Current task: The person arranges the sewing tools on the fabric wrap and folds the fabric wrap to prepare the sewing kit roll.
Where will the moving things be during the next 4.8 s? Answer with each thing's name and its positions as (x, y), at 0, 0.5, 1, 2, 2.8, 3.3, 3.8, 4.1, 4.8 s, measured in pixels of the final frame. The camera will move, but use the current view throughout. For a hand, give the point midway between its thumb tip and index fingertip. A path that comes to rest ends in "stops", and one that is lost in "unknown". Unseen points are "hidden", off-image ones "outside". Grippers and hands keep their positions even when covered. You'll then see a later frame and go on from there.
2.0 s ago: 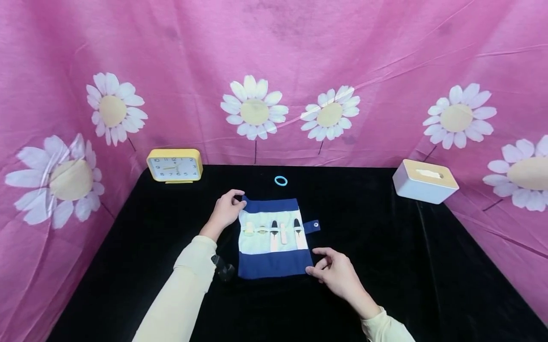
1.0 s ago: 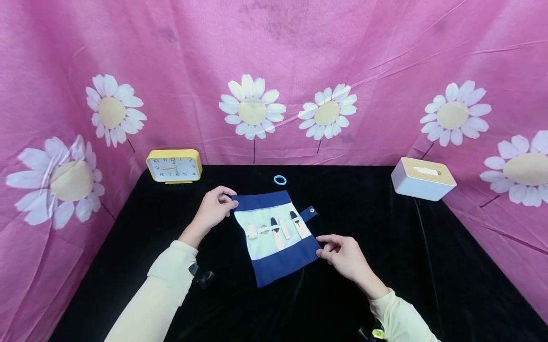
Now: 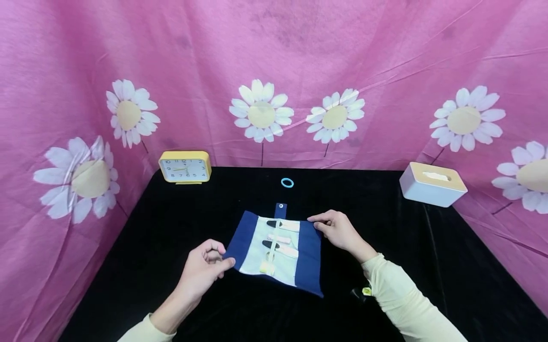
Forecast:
navy fabric sewing kit wrap with tools: (276, 249) (279, 257) (279, 259) (276, 256) (277, 252) (277, 249) stops
left hand: (233, 261) (242, 289) (237, 296) (238, 282) (241, 263) (242, 255) stops
right hand: (319, 225) (312, 223) (317, 228) (329, 286) (324, 262) (323, 257) stops

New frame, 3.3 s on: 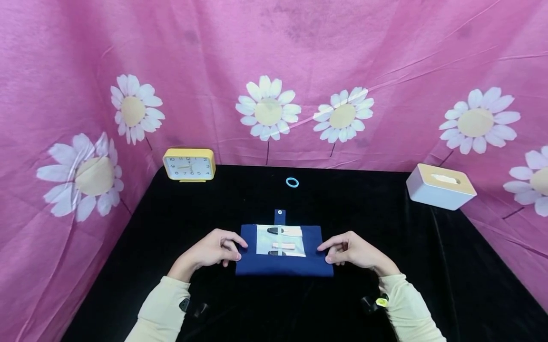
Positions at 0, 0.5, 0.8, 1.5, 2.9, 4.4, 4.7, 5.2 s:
left hand: (247, 256) (248, 254) (246, 255) (246, 253) (252, 272) stops
right hand: (329, 260) (328, 257) (328, 257) (329, 255) (328, 252) (326, 271) (328, 274) (328, 266)

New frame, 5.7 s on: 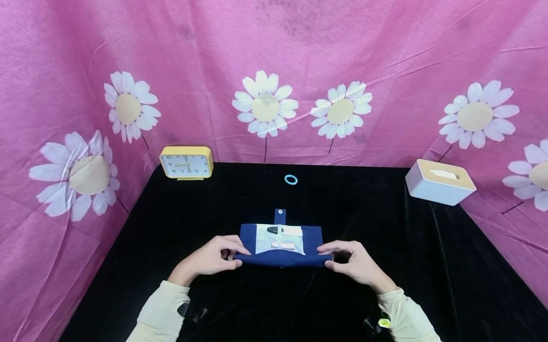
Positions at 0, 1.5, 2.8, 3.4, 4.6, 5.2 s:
navy fabric sewing kit wrap with tools: (283, 247) (285, 271) (282, 264) stops
left hand: (249, 264) (247, 276) (245, 257) stops
right hand: (329, 259) (331, 272) (329, 253) (328, 254) (295, 236) (289, 235)

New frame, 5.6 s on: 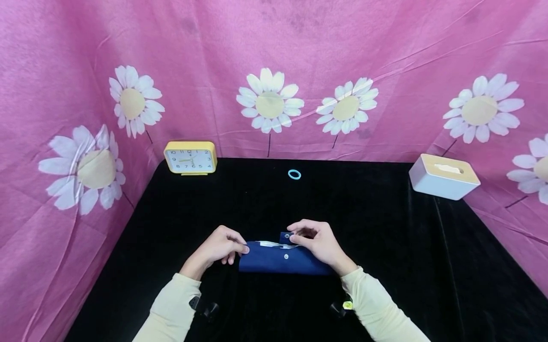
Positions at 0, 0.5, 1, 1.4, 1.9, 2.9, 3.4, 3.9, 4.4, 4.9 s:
right hand: (295, 236) (294, 251) (293, 261) (292, 265) (290, 270) (289, 264) (288, 259) stops

